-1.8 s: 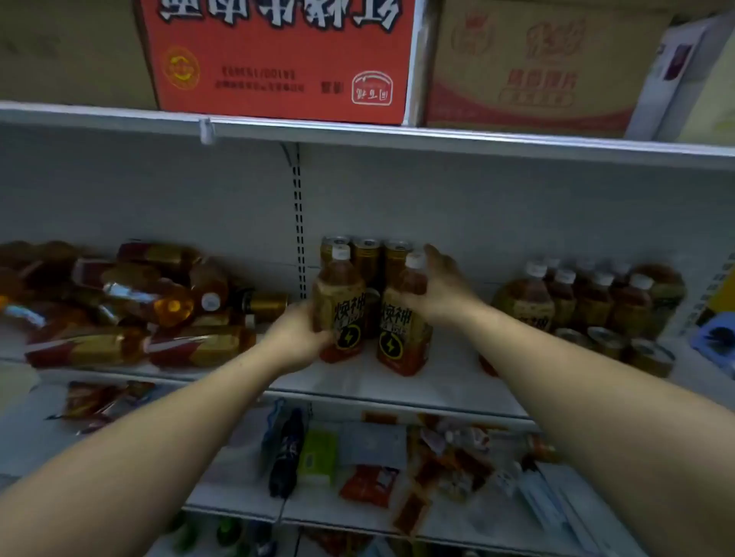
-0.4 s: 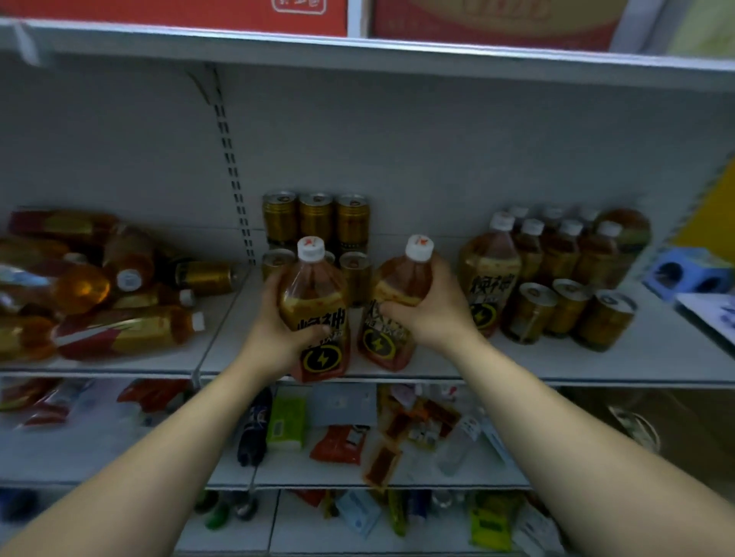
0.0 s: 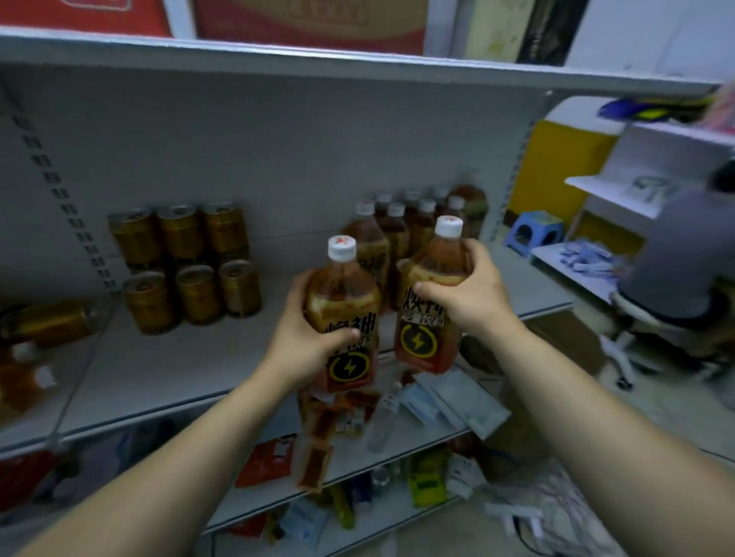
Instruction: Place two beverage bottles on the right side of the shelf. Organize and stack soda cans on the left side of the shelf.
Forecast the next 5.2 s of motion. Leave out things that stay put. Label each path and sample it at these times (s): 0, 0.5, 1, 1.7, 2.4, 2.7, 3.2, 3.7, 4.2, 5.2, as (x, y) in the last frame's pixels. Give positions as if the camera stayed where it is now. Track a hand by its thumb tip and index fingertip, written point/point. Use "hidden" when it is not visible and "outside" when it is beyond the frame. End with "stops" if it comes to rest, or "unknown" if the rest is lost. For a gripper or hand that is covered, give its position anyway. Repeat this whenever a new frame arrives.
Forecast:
large energy drink bottle with lightning logo: (342, 318) (530, 276) (544, 260) (509, 240) (493, 229) (493, 229) (492, 222) stops
large energy drink bottle with lightning logo: (434, 296) (616, 264) (589, 250) (547, 230) (511, 214) (505, 211) (511, 199) stops
left hand: (359, 330)/(321, 272) (545, 285)/(504, 230) (552, 270)/(531, 225) (514, 246)/(486, 202) (494, 238)/(470, 194) (495, 238)/(469, 193) (495, 201)/(469, 177) (321, 294)/(265, 249) (133, 374)/(54, 341) (146, 294)/(145, 289)
right hand: (412, 284)/(449, 239) (588, 254)/(624, 212) (569, 244)/(596, 214) (531, 234)/(540, 206) (501, 213)/(506, 181) (495, 211)/(499, 180) (504, 156)/(496, 137) (331, 201)/(320, 169) (163, 274)/(170, 246) (169, 269)/(190, 255)

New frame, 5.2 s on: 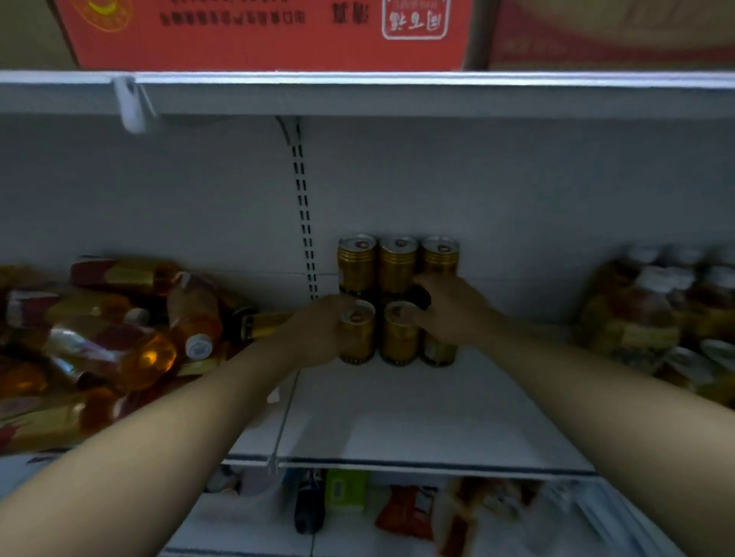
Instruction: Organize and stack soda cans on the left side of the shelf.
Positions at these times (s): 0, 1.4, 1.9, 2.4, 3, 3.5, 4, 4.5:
large energy drink bottle with lightning logo: (634, 324) (627, 347) (647, 390) outside outside outside outside outside
left hand: (368, 334)/(363, 325) (639, 363)/(611, 299) (659, 408)/(626, 329) outside outside outside outside outside
right hand: (392, 311)/(405, 294) (668, 351)/(661, 317) (675, 395)/(670, 368) outside outside outside outside outside

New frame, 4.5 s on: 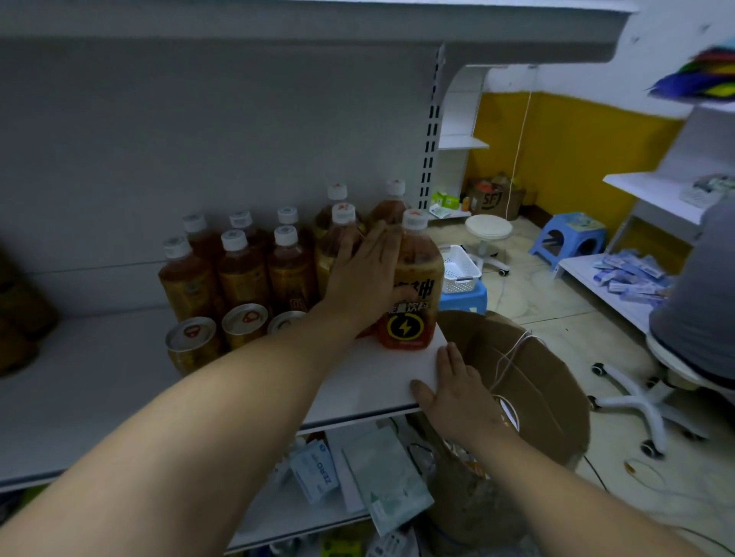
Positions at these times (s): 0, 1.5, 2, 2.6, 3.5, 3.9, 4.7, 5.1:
gold drink can: (194, 345) (194, 345) (194, 345) (204, 352) outside outside outside outside
gold drink can: (246, 325) (246, 325) (246, 325) (248, 338) outside outside outside outside
left hand: (417, 283)/(393, 218) (360, 324)/(377, 276) (131, 379)/(131, 316) (214, 369)/(212, 342) outside outside outside outside
right hand: (413, 375)/(440, 342) (391, 351)/(409, 320) (217, 312)/(265, 271) (232, 347)/(254, 303) outside outside outside outside/(67, 283)

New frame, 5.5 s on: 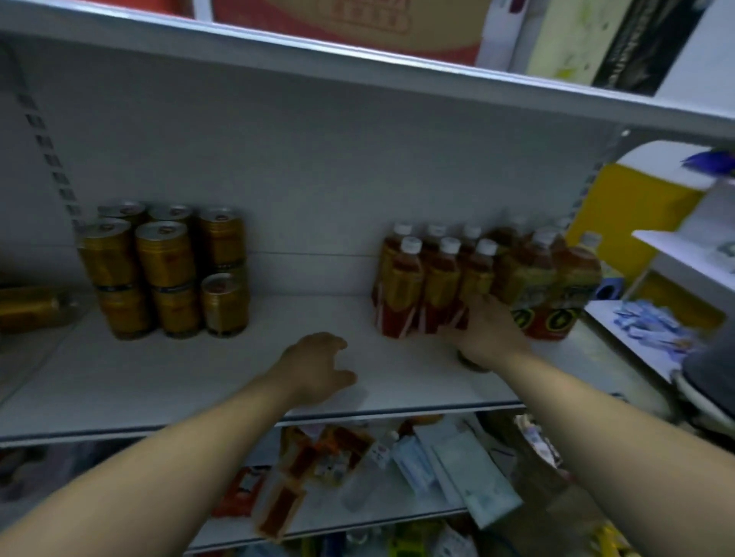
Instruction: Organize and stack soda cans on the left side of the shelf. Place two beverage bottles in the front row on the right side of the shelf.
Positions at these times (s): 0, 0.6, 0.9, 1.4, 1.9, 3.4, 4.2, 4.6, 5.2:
gold drink can: (473, 354) (399, 353) (310, 358) (222, 268) (221, 256) stops
small amber bottle with red and gold label: outside outside outside outside outside outside outside outside (41, 344)
small amber bottle with red and gold label: outside outside outside outside outside outside outside outside (198, 342)
left hand: (358, 372)/(343, 334) (330, 389)/(305, 354) (247, 396)/(221, 362) (149, 388)/(138, 352) (148, 386)/(136, 351) outside outside outside (47, 361)/(49, 290)
right hand: (437, 322)/(458, 290) (386, 360)/(401, 308) (290, 367)/(320, 307) (203, 260)/(228, 229) (203, 260)/(244, 221) outside outside outside (147, 270)/(172, 262)

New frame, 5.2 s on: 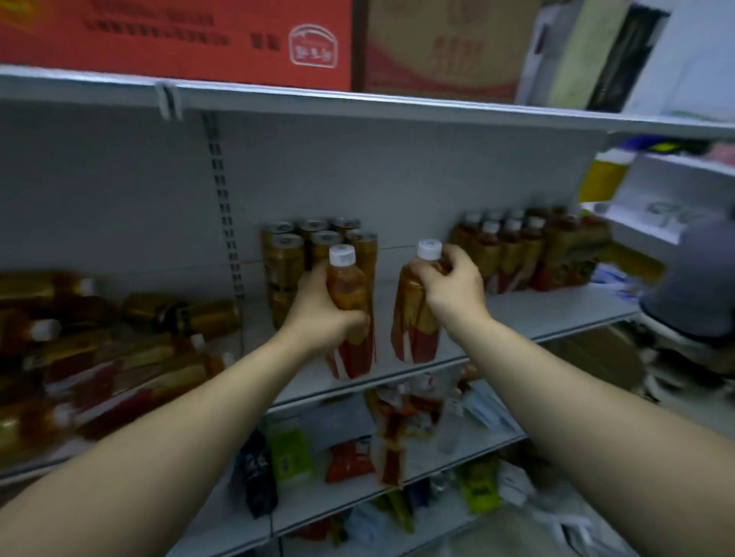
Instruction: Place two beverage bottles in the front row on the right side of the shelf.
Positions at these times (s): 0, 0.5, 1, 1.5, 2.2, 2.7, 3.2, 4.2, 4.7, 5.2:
small amber bottle with red and gold label: (348, 314) (508, 300) (530, 278) (522, 279) stops
small amber bottle with red and gold label: (418, 304) (555, 301) (554, 284) (547, 275) (559, 268) hidden hidden hidden hidden hidden
small amber bottle with red and gold label: (23, 431) (23, 431) (23, 431) (23, 431) (23, 431) (23, 431) (23, 431) outside (20, 387) outside
small amber bottle with red and gold label: (149, 393) (149, 393) (149, 393) (149, 393) (149, 393) (149, 393) (149, 393) (144, 390) (160, 372) (114, 363)
left hand: (367, 320)/(362, 274) (519, 313)/(515, 285) (541, 289)/(538, 251) (530, 306)/(511, 267) (551, 272)/(516, 255) (448, 300)/(417, 272) (213, 464)/(150, 433) outside/(1, 388) (43, 408)/(18, 348) (21, 415)/outside
right hand: (413, 254)/(424, 247) (560, 263)/(568, 255) (559, 263)/(561, 249) (547, 277)/(558, 241) (559, 247)/(560, 215) (460, 244)/(440, 215) (234, 359)/(227, 317) (155, 421)/(157, 353) (175, 387)/(179, 334) (99, 364)/(98, 276)

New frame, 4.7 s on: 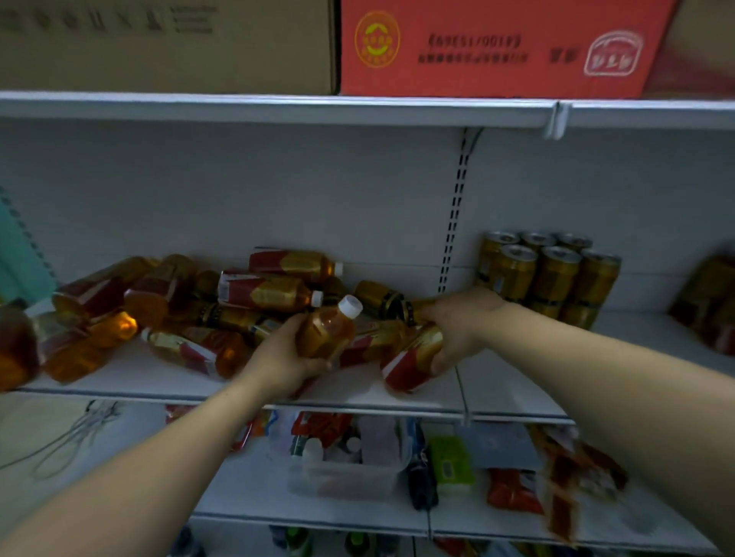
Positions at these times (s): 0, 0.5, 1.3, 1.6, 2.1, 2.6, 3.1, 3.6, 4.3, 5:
small amber bottle with red and gold label: (318, 342) (302, 349) (437, 334) (649, 344) outside outside outside outside outside hidden
small amber bottle with red and gold label: (418, 356) (394, 341) (566, 355) outside outside outside outside outside outside hidden
left hand: (333, 362)/(316, 312) (319, 364)/(281, 315) (456, 344)/(432, 311) (679, 364)/(632, 313) outside outside outside outside/(732, 312) outside (496, 451)/(438, 388)
right hand: (428, 373)/(421, 325) (375, 338)/(377, 266) (541, 319)/(592, 290) outside outside outside outside outside outside (502, 340)/(478, 299)

